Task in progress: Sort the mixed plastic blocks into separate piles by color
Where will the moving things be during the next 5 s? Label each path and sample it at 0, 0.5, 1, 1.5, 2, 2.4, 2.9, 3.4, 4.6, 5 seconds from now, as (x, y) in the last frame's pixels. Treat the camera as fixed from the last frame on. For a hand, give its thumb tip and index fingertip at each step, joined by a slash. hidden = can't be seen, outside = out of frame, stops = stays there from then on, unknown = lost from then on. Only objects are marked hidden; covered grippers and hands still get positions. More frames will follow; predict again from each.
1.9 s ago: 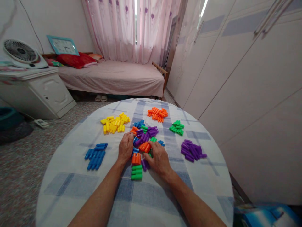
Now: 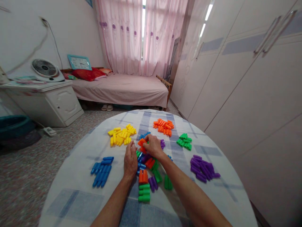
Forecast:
orange three-peg block: (143, 144) (152, 136) (163, 130) (166, 135) stops
purple block: (162, 144) (162, 144) (162, 144) (162, 144) (162, 144) (158, 145) (192, 148) (203, 160) (210, 161) hidden
long purple block: (154, 153) (154, 153) (154, 153) (154, 153) (154, 153) (154, 153) (154, 153) (154, 153) (163, 152) (208, 162)
left hand: (133, 146)/(134, 141) (138, 146)/(140, 144) (137, 147)/(141, 146) (137, 147)/(141, 147) (139, 147)/(142, 148) stops
right hand: (145, 143)/(145, 142) (154, 133)/(156, 133) (166, 129)/(166, 126) (172, 158)/(170, 153) (168, 158)/(165, 150) (161, 149)/(156, 141) (189, 148)/(189, 144) (204, 154)/(203, 155) (170, 150)/(166, 146) (216, 161)/(209, 158)

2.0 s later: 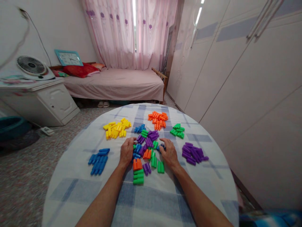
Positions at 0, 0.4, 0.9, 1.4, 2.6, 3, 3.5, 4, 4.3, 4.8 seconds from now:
purple block: (154, 135) (152, 135) (182, 134) (194, 145) (199, 146) hidden hidden hidden hidden hidden
long purple block: (149, 143) (149, 143) (149, 143) (149, 143) (157, 141) (198, 147) (198, 150) hidden hidden hidden
short purple block: hidden hidden (151, 134) (151, 134) (151, 134) (151, 134) (151, 134) (151, 134) (151, 133) (165, 135)
right hand: (162, 146)/(159, 139) (155, 138)/(151, 131) (181, 136)/(181, 132) (196, 140)/(196, 142) (162, 138)/(159, 135) (205, 145)/(200, 143) (214, 156)/(213, 152) (182, 141)/(181, 134) (153, 137)/(150, 128) (166, 139)/(166, 133)

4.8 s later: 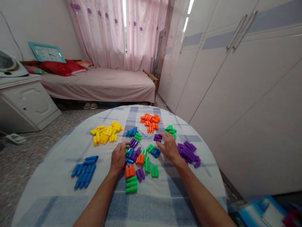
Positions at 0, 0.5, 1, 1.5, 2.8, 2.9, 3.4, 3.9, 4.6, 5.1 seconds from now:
short purple block: (158, 137) (191, 148) (189, 147) hidden hidden hidden hidden hidden hidden hidden
purple two-peg block: (134, 143) (134, 143) (134, 143) (134, 145) (191, 149) (191, 149) hidden hidden hidden hidden
green block: (138, 137) (138, 137) (138, 137) (138, 137) (138, 137) (138, 137) (139, 138) (165, 127) (169, 129) hidden
green two-peg block: (150, 148) (150, 148) (150, 148) (150, 148) (150, 148) (150, 148) (150, 148) (150, 148) (150, 148) (165, 133)
right hand: (159, 142)/(159, 135) (190, 150)/(192, 147) (150, 144)/(145, 138) (136, 142)/(131, 142) (201, 147)/(200, 144) (195, 144)/(193, 140) (139, 140)/(140, 135) (164, 129)/(167, 125) (156, 144)/(156, 138) (163, 136)/(162, 130)

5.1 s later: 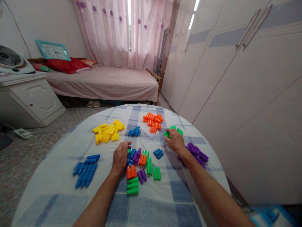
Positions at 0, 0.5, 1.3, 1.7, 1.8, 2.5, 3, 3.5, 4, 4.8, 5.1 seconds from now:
green block: (147, 155) (147, 155) (151, 157) (175, 131) (177, 131) (174, 133) (173, 133) hidden hidden hidden hidden
blue two-peg block: (158, 153) (158, 153) (158, 153) (158, 153) (158, 153) (158, 153) (158, 153) (158, 153) (152, 141) (139, 130) (140, 129)
left hand: (126, 142)/(131, 144) (126, 142)/(131, 144) (127, 142)/(131, 144) (126, 142)/(131, 144) (126, 142)/(131, 144) (126, 142)/(131, 144) (129, 144)/(132, 143) (153, 155)/(153, 150) (153, 144)/(153, 138) (138, 134)/(135, 127) (139, 133)/(136, 127)
right hand: (165, 137)/(165, 131) (162, 143)/(160, 138) (154, 158)/(152, 155) (179, 131)/(178, 131) (181, 130)/(180, 129) (177, 137)/(177, 133) (167, 147)/(165, 143) (170, 147)/(166, 143) (169, 147)/(166, 143) (166, 148)/(164, 145) (165, 149)/(163, 145)

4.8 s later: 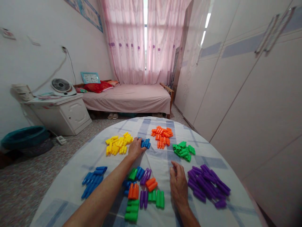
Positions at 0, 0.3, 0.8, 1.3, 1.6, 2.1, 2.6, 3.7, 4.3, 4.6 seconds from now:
blue block: (140, 173) (140, 173) (141, 172) (140, 162) (143, 137) (143, 136) (143, 138) hidden hidden hidden
blue block: (128, 186) (128, 186) (128, 186) (128, 186) (128, 186) (128, 186) (124, 191) (139, 141) stops
left hand: (145, 148)/(143, 140) (146, 147)/(144, 140) (139, 173)/(142, 163) (140, 165)/(141, 158) (144, 138)/(143, 133) (144, 137)/(143, 133) (124, 194)/(126, 185) (137, 144)/(136, 143) (147, 183)/(154, 172) (149, 176)/(151, 168)
right hand: (172, 168)/(172, 163) (172, 169)/(171, 163) (171, 169)/(170, 162) (171, 171)/(169, 163) (171, 172)/(169, 164) (170, 172)/(169, 164) (170, 172)/(169, 164) (170, 172)/(168, 165) (168, 173)/(166, 165) (157, 178)/(155, 169)

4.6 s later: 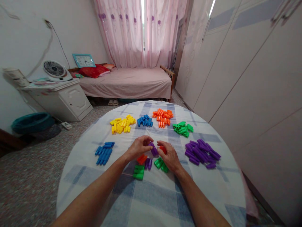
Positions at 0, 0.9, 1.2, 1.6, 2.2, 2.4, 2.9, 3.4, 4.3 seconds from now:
long purple two-peg block: (154, 150) (185, 162) (189, 165) stops
green two-peg block: (165, 167) (165, 167) (164, 166) (178, 141) (172, 136) (172, 136) hidden hidden hidden
green two-peg block: (159, 163) (159, 163) (159, 163) (159, 163) (159, 163) (159, 163) (159, 163) (159, 163) (175, 131)
short orange block: (162, 150) (162, 150) (162, 150) (162, 150) (162, 150) (158, 151) (162, 133) (161, 122) (162, 122)
left hand: (152, 148)/(154, 142) (137, 150)/(139, 148) (136, 150)/(139, 148) (137, 149)/(139, 148) (137, 149)/(139, 148) (137, 149)/(139, 147) (139, 150)/(140, 147) (138, 150)/(140, 147) (135, 149)/(139, 146)
right hand: (159, 149)/(157, 143) (182, 168)/(180, 157) (162, 169)/(160, 161) (175, 143)/(175, 138) (162, 156)/(159, 151) (163, 155)/(161, 148) (163, 136)/(163, 130) (161, 124)/(161, 120) (176, 133)/(176, 129)

